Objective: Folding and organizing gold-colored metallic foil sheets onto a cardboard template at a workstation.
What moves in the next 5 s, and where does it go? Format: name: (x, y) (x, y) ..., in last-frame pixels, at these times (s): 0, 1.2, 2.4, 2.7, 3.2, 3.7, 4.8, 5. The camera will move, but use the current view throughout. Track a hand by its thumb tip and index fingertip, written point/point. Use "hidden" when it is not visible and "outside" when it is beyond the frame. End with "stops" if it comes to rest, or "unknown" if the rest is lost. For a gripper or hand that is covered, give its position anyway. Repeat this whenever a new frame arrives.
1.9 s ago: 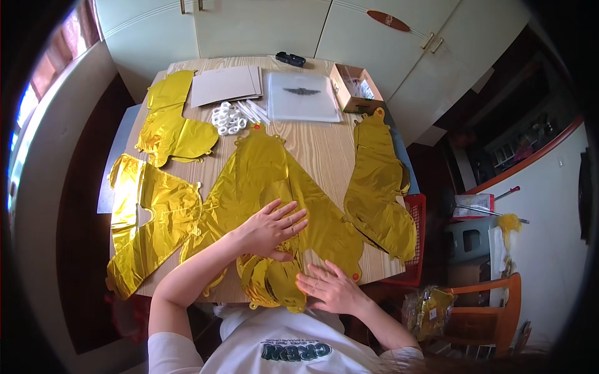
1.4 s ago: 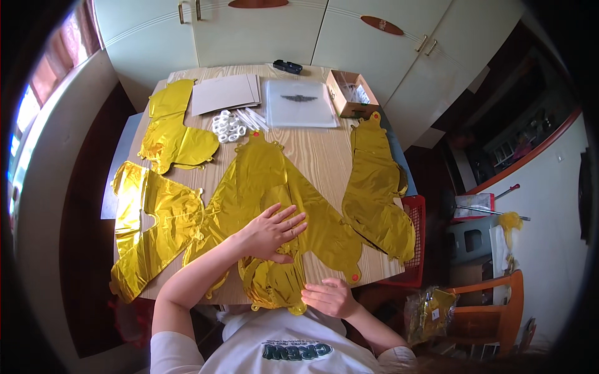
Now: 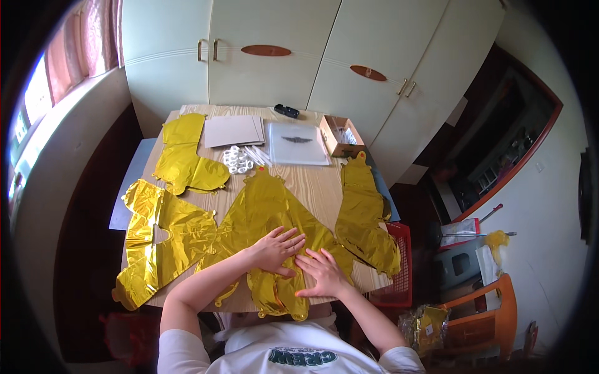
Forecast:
left hand: (293, 274)/(302, 239) (293, 277)/(302, 241) (293, 276)/(300, 240) (291, 256)/(292, 234) (276, 243)/(267, 243) (277, 245)/(265, 245) (288, 212)/(278, 210) (284, 209)/(278, 210)
right hand: (297, 294)/(297, 259) (309, 313)/(303, 298) (335, 268)/(342, 250) (292, 271)/(294, 254) (307, 263)/(301, 254) (312, 268)/(302, 264) stops

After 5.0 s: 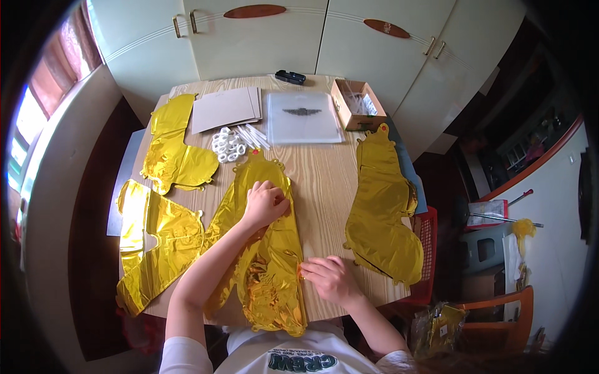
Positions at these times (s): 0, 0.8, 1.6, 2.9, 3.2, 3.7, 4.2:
left hand: (286, 201)/(279, 201) (284, 201)/(278, 195) (294, 276)/(298, 266) (288, 209)/(285, 209) (296, 214)/(287, 188) (295, 239)/(284, 199) (297, 240)/(285, 197)
right hand: (312, 277)/(305, 272) (310, 278)/(306, 276) (309, 278)/(306, 276) (313, 279)/(306, 276) (314, 280)/(305, 277) (314, 260)/(305, 259) (319, 280)/(307, 278)

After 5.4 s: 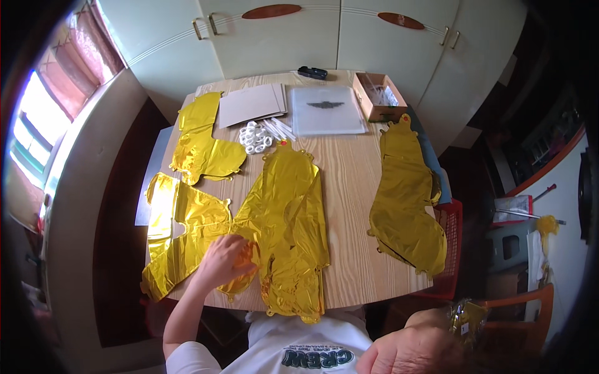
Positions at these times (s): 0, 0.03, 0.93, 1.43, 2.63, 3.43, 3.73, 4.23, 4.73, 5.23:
gold A-shaped foil balloon: (285, 229) (287, 229) (299, 236) (303, 233) (309, 228) (304, 228) (307, 229) (310, 230) (314, 230) (316, 229)
left hand: (256, 267)/(251, 239) (256, 271)/(251, 242) (287, 298)/(282, 265) (290, 277)/(281, 240) (294, 265)/(286, 231) (250, 276)/(231, 270) (250, 275)/(234, 273) (276, 287)/(261, 260) (330, 274)/(322, 258) (296, 238)/(291, 206)
right hand: outside outside (329, 260)/(329, 234) (328, 246)/(338, 213) unknown

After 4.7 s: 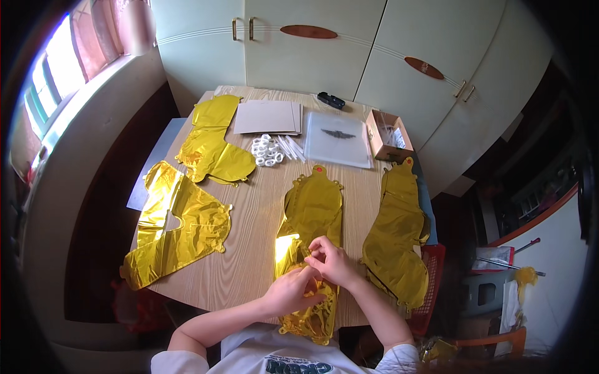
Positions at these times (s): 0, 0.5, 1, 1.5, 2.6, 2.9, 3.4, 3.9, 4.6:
left hand: (319, 294)/(315, 278) (291, 254)/(292, 223) (291, 247)/(296, 223) (292, 246)/(293, 211) (286, 244)/(293, 194) (286, 246)/(293, 194) unknown
right hand: (307, 257)/(313, 246) (320, 258)/(316, 254) (320, 262)/(315, 260) (320, 263)/(316, 262) (321, 264)/(316, 261) (302, 263)/(292, 254) (289, 285)/(278, 275) (275, 304)/(275, 287) (315, 265)/(310, 254)

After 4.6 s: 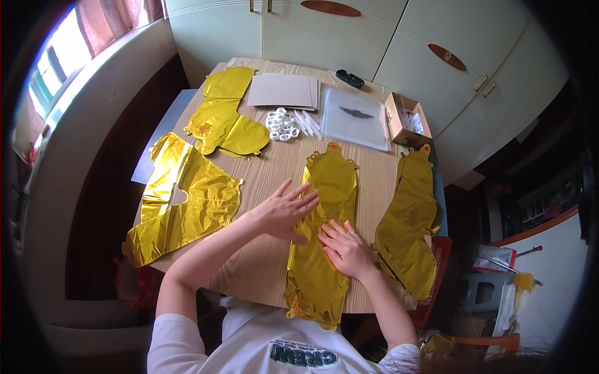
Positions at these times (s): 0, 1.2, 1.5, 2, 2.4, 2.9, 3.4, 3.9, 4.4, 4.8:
left hand: (305, 242)/(315, 195) (290, 272)/(313, 216) (288, 277)/(311, 220) (314, 263)/(314, 213) (309, 230)/(304, 183) (303, 221)/(302, 168) unknown

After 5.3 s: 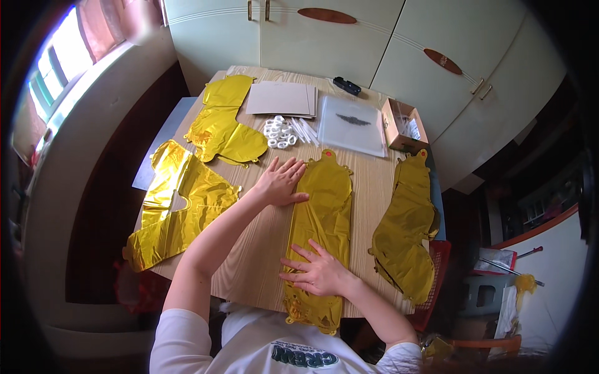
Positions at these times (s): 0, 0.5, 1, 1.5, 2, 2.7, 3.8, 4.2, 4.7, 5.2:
left hand: (307, 198)/(302, 164) (297, 240)/(296, 223) (299, 204)/(302, 180) (302, 211)/(301, 174) (301, 206)/(300, 178) unknown
right hand: (295, 286)/(280, 276) (295, 287)/(281, 277) (296, 288)/(280, 278) (329, 223)/(323, 209) (347, 192)/(345, 182) (343, 191)/(345, 177) (335, 174)/(336, 167) (334, 175)/(335, 168) (332, 176)/(334, 168) (331, 171)/(332, 161)

